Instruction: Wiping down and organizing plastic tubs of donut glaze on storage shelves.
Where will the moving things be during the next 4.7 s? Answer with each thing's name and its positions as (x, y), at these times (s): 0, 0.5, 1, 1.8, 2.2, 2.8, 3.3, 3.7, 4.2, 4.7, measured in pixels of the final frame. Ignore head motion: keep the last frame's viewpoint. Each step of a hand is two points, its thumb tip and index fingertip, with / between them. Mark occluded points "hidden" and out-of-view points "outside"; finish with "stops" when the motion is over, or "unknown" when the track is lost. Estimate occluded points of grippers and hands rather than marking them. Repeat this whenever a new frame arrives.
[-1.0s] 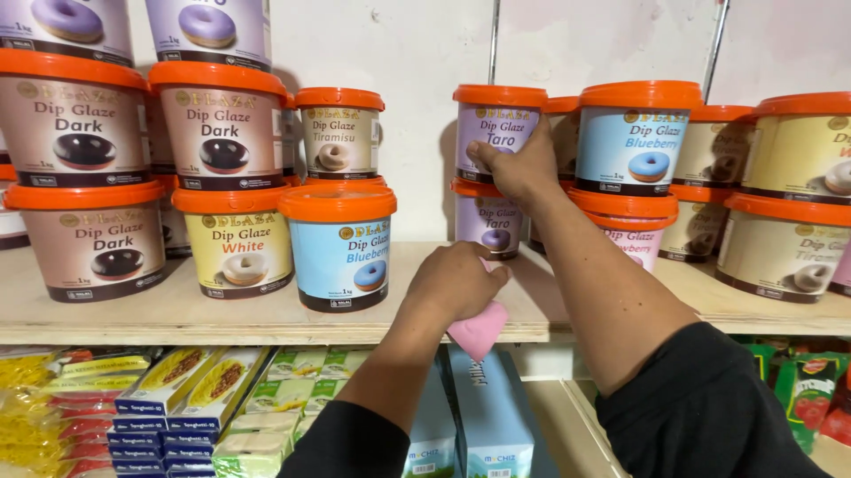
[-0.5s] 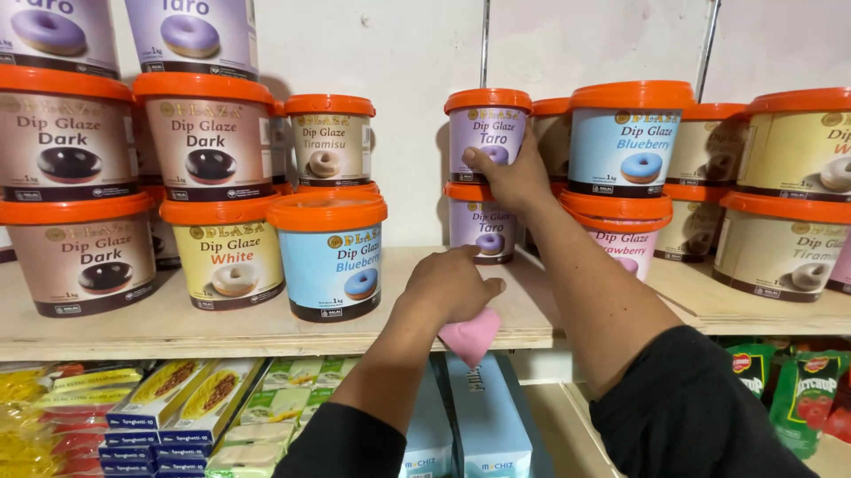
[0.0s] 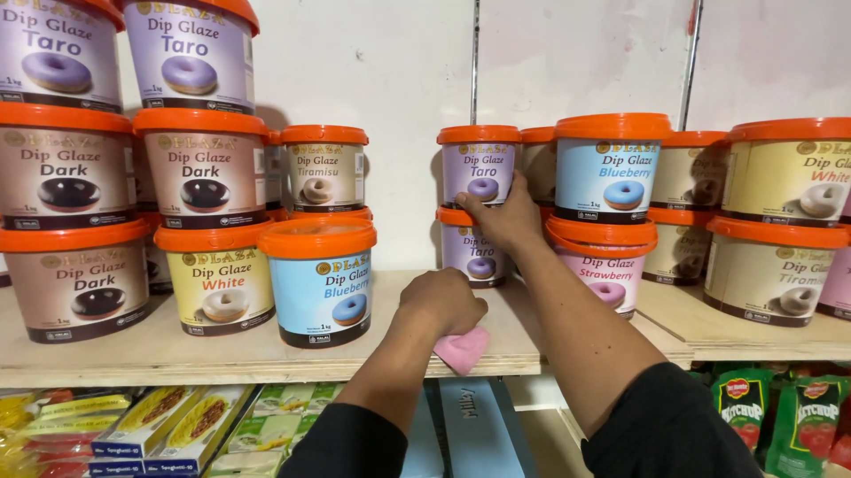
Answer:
small purple Taro glaze tub: (479, 166) (487, 184) stops
pink cloth: (461, 349) (463, 347) (469, 334) (432, 304) (466, 291) (433, 209) (451, 244) (429, 221) (422, 239) (449, 212)
blue Blueberry glaze tub: (320, 281) (320, 281) (320, 281) (320, 281) (332, 283) (421, 267) (422, 263) (419, 268) (421, 274) (429, 265)
left hand: (475, 308)/(461, 307) (480, 308)/(460, 308) (467, 263)/(461, 263) (385, 267)/(369, 240) (376, 292)/(290, 233) (468, 325)/(398, 210) (461, 319)/(404, 229) (462, 328)/(405, 229) (468, 337)/(417, 226) (458, 335)/(405, 226)
right hand: (459, 202)/(503, 175) (454, 213)/(508, 185) (483, 307)/(477, 285) (427, 317)/(441, 282) (475, 289)/(484, 266) (436, 212)/(465, 159) (408, 253)/(450, 245) (430, 233)/(433, 215) (432, 241)/(435, 211) (449, 219)/(463, 183)

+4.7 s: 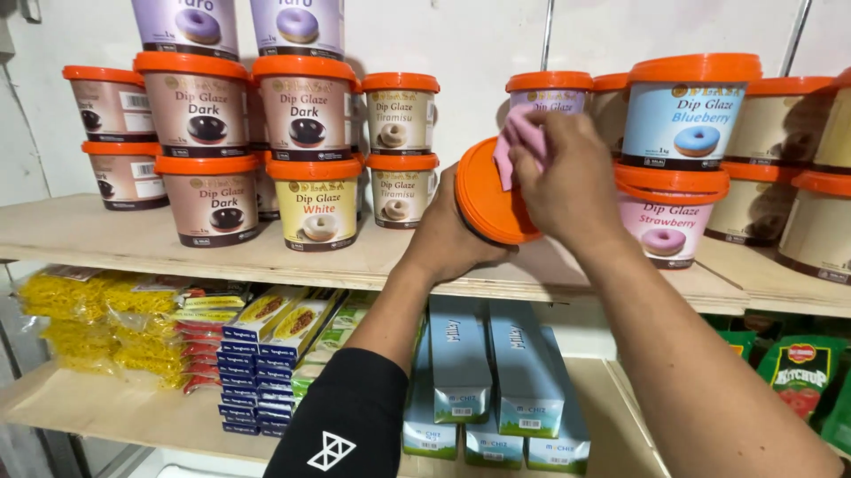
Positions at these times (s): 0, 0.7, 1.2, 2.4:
pink cloth: (520, 141) (547, 207) (485, 187) hidden
blue Blueberry glaze tub: (496, 194) (520, 198) (505, 182) (516, 172)
left hand: (517, 252)/(477, 157) (523, 254)/(485, 159) (517, 242)/(481, 160) (507, 173)/(543, 158)
right hand: (519, 147)/(535, 115) (542, 196)/(566, 200) (498, 184)/(492, 157) (550, 159)/(525, 173)

